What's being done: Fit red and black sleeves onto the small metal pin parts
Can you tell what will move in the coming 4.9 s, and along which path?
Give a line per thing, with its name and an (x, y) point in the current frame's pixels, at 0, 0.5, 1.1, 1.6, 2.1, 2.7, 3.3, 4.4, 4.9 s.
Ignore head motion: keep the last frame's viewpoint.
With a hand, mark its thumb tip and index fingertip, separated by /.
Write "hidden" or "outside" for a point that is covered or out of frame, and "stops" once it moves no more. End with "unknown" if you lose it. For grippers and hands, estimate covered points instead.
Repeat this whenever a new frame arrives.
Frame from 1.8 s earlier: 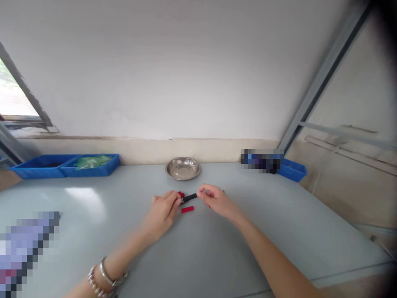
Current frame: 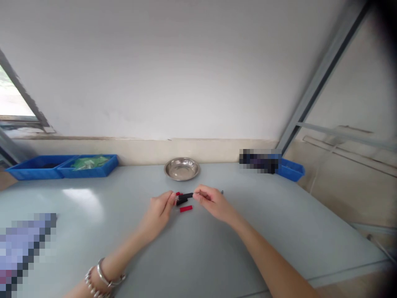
left hand: (176, 195)/(171, 210) (177, 195)/(172, 210) (179, 198)/(179, 206) (180, 197)/(179, 205) (177, 192)/(170, 211) (176, 193)/(171, 210) (181, 199)/(181, 204) stops
right hand: (195, 196)/(199, 203) (195, 196)/(195, 202) (197, 192)/(203, 205) (197, 193)/(203, 202) (196, 197)/(196, 202) (194, 197)/(194, 202) (196, 190)/(200, 207) (196, 192)/(200, 202) (210, 177)/(212, 188)

